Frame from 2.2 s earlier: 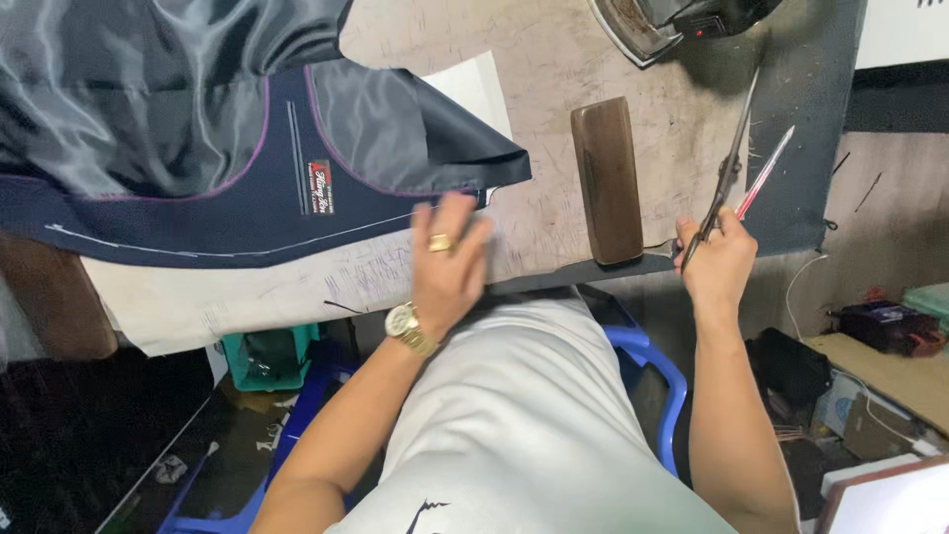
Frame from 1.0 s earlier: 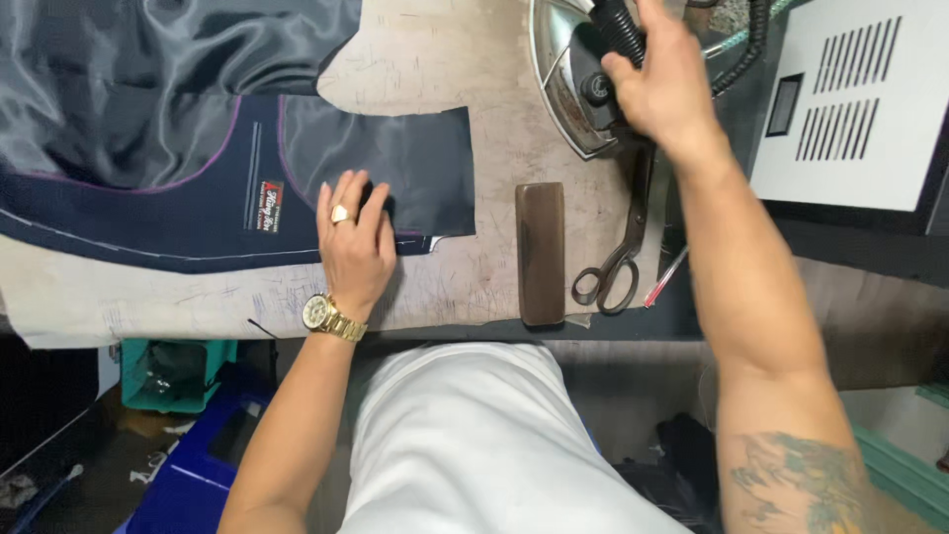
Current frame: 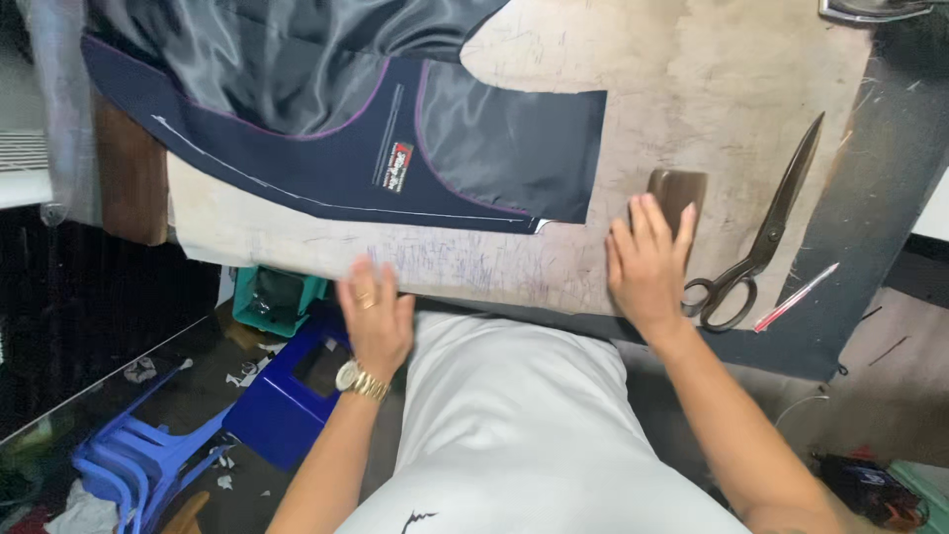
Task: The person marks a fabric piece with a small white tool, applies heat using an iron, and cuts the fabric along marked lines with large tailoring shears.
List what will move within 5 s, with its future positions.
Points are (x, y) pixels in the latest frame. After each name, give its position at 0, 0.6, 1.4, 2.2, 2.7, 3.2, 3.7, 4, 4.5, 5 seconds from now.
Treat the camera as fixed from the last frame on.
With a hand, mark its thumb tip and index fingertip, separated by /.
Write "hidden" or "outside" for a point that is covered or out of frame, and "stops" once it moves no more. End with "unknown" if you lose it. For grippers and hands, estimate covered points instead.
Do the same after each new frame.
navy lined jacket front panel: (341, 111) (301, 60) (273, 197) (333, 51) (343, 55) (359, 81) (354, 98) (325, 86) (320, 87) (288, 94)
wooden tailor's clapper block: (675, 223) (700, 198) stops
left hand: (408, 300)/(387, 269) (358, 208)/(350, 195) outside (514, 96)/(548, 53) (549, 144)/(585, 95) (494, 131)/(501, 83) (526, 130)/(537, 83) (390, 99)/(402, 69) (366, 271)/(376, 256) (399, 210)/(408, 207)
right hand: (605, 231)/(612, 217) (455, 235)/(450, 210) (591, 268)/(628, 292) (520, 162)/(539, 148) (533, 243)/(551, 230) (569, 235)/(573, 220) (555, 269)/(556, 264) (506, 239)/(505, 233) (535, 115)/(538, 100) (519, 135)/(514, 124)

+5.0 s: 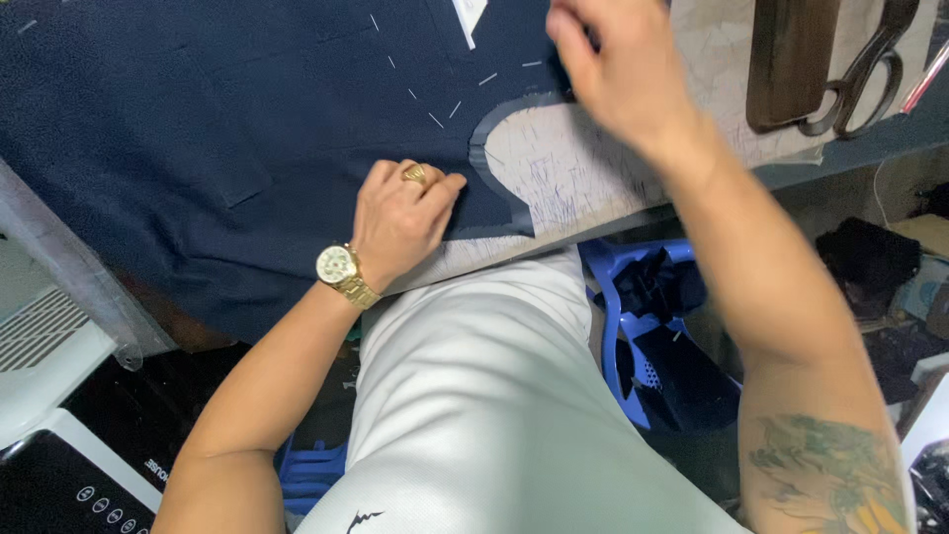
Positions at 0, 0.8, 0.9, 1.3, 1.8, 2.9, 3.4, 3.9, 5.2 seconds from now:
navy lined jacket front panel: (267, 126) (277, 177) (274, 183) (264, 186) (257, 178) (305, 66) (305, 66) (305, 66) (326, 84)
left hand: (456, 190)/(464, 182) (463, 191)/(469, 186) (459, 190)/(464, 194) (462, 194)/(468, 200) (448, 178)/(452, 173) (497, 57)/(527, 9) (500, 29)/outside outside outside/(542, 9)
right hand: (558, 20)/(546, 9) (502, 203)/(503, 192) (491, 196)/(487, 186) (475, 192)/(475, 192) (530, 291)/(538, 288) (535, 152)/(539, 132) (529, 142)/(537, 132) (546, 135)/(550, 134) (602, 49)/(598, 35)

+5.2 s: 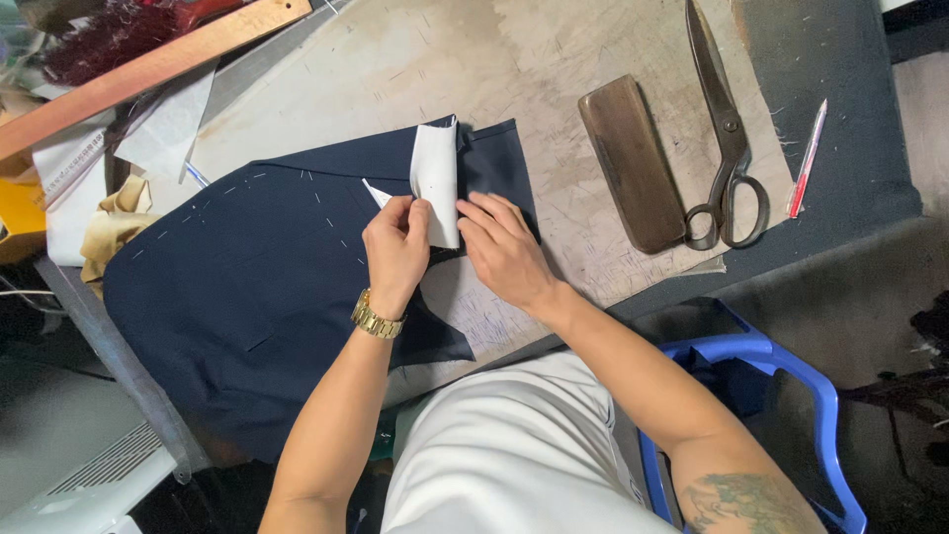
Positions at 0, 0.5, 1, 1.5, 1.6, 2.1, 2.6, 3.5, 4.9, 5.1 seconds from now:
large tailoring shears: (730, 145) (730, 145) (730, 145) (730, 145) (730, 145) (730, 145) (730, 145) (733, 153) (545, 327) (544, 326)
navy lined jacket front panel: (304, 267) (310, 270) (300, 273) (296, 286) (300, 290) (290, 277) (323, 274) stops
left hand: (417, 203)/(426, 207) (455, 196)/(458, 193) (459, 198)/(458, 183) (466, 194)/(465, 185) (469, 193)/(467, 185) (402, 212)/(391, 187) (446, 202)/(442, 156) (495, 204)/(499, 173) (498, 235)/(506, 237) (498, 235)/(507, 238)
right hand: (460, 230)/(455, 222) (490, 244)/(489, 234) (511, 190)/(514, 172) (496, 160)/(501, 143) (512, 165)/(517, 151) (508, 267)/(505, 256) (569, 251)/(565, 243) (723, 231)/(756, 191) (526, 381)/(530, 375) (523, 379)/(530, 370)

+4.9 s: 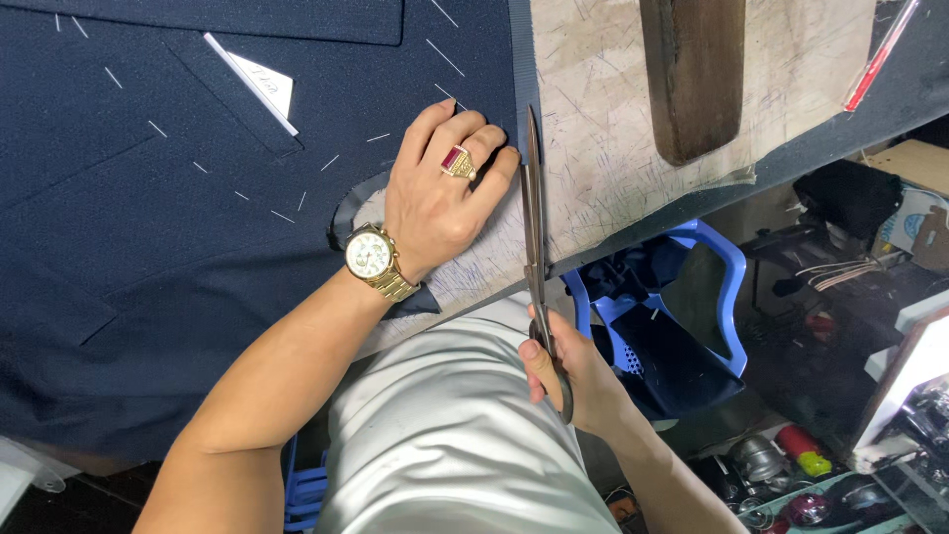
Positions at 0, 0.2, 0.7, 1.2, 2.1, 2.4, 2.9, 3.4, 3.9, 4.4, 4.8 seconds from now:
large tailoring shears: (537, 264) (535, 263) (529, 261) (529, 261) (529, 236) (529, 234) (531, 228) (531, 202) (533, 180) (535, 170) (537, 150)
left hand: (495, 151)/(505, 153) (495, 152)/(507, 155) (500, 152)/(510, 154) (501, 151)/(512, 153) (501, 149)/(514, 152) (502, 150)/(515, 152) (504, 161)/(512, 155) (502, 165)/(509, 161) (500, 161)/(508, 163) (496, 163)/(505, 164) (499, 170)/(507, 166)
right hand: (524, 344)/(517, 324) (521, 342)/(515, 316) (512, 337)/(513, 306) (508, 335)/(512, 309) (508, 314)/(512, 291) (507, 313)/(512, 293) (509, 311)/(522, 286) (503, 287)/(517, 270) (508, 276)/(516, 255) (509, 262)/(520, 246) (503, 240)/(519, 222)

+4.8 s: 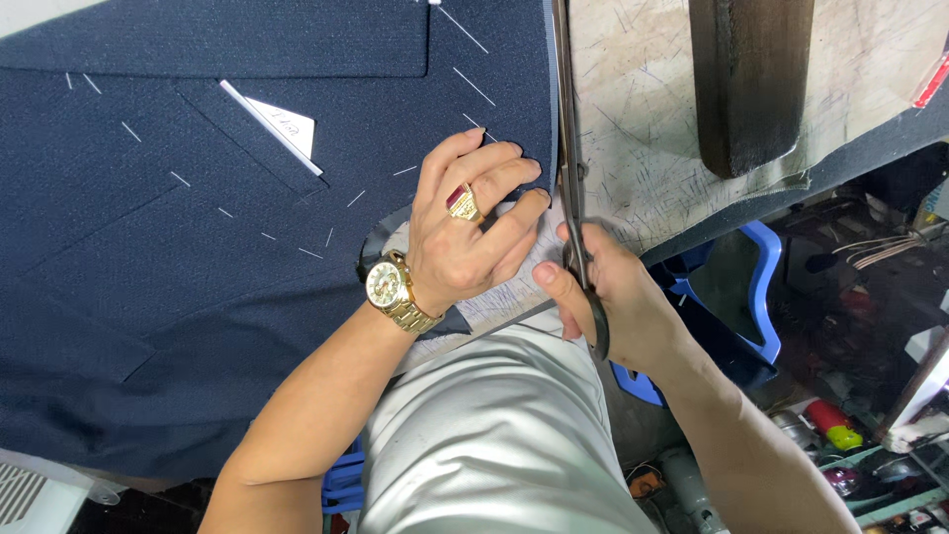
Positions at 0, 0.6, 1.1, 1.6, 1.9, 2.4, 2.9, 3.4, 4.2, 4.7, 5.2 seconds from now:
large tailoring shears: (571, 171) (632, 253) (721, 189) (753, 18) (770, 172) (760, 159) (785, 164) (723, 165) (702, 168) (694, 172) (693, 170)
navy lined jacket front panel: (222, 220) (222, 220) (222, 220) (222, 220) (222, 220) (222, 220) (222, 220) (373, 163) (382, 147) (390, 142) (397, 142)
thin dark lining offcut strip: hidden (580, 58) (589, 339) hidden hidden hidden hidden hidden hidden hidden hidden
left hand: (538, 212)/(546, 203) (568, 214)/(566, 186) (595, 331)/(588, 312) (582, 256)/(571, 232) (583, 267)/(576, 262) (380, 389)/(364, 363) (359, 391)/(333, 371) (540, 214)/(554, 201) (528, 193)/(548, 192) stops
right hand: (539, 270)/(552, 244) (608, 347)/(599, 325) (666, 293)/(674, 256) (778, 155)/(767, 99) (854, 246)/(885, 225) (864, 211)/(877, 202) (884, 219)/(845, 210) (828, 214)/(814, 209) (790, 224)/(800, 201) (774, 232)/(769, 206) (769, 226)/(759, 193)

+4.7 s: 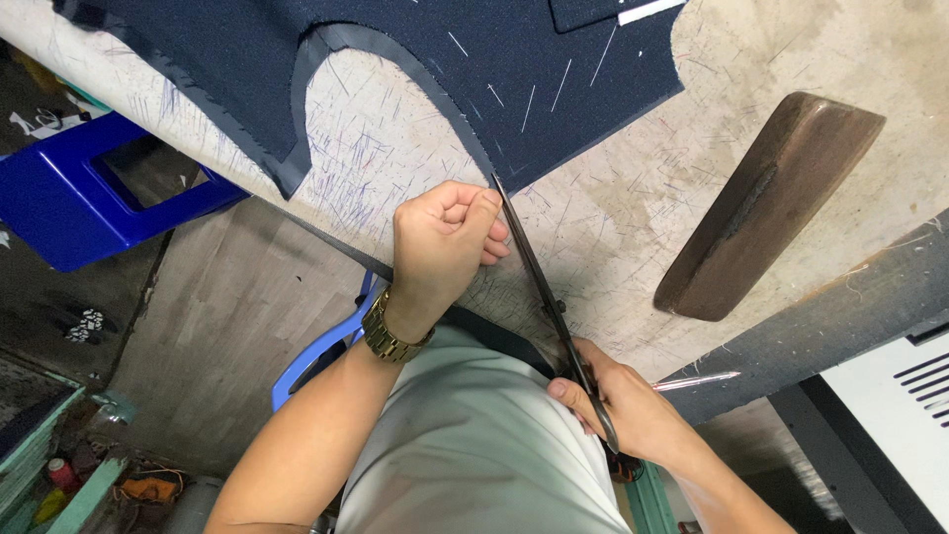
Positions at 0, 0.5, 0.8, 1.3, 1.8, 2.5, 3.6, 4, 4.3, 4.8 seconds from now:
large tailoring shears: (553, 309) (555, 307) (556, 304) (556, 300) (554, 292) (557, 283) (553, 250) (553, 239) (548, 224) (554, 208)
navy lined jacket front panel: (445, 37) (447, 46) (452, 52) (460, 60) (472, 65) (473, 71) (469, 64) (447, 43) (414, 28) (373, 10)
left hand: (493, 194)/(498, 210) (493, 195)/(498, 215) (493, 196)/(498, 215) (491, 198)/(499, 215) (491, 199)/(498, 217) (485, 201)/(494, 227) (479, 203)/(487, 222) (482, 205)/(483, 223) (478, 206)/(485, 221) (484, 217)/(484, 229)
right hand: (550, 382)/(554, 369) (553, 376)/(558, 358) (553, 379)/(564, 376) (555, 373)/(571, 375) (557, 367)/(573, 369) (562, 366)/(561, 357) (570, 337)/(571, 328) (575, 327)/(572, 316) (573, 311)/(567, 306) (581, 291)/(578, 288)

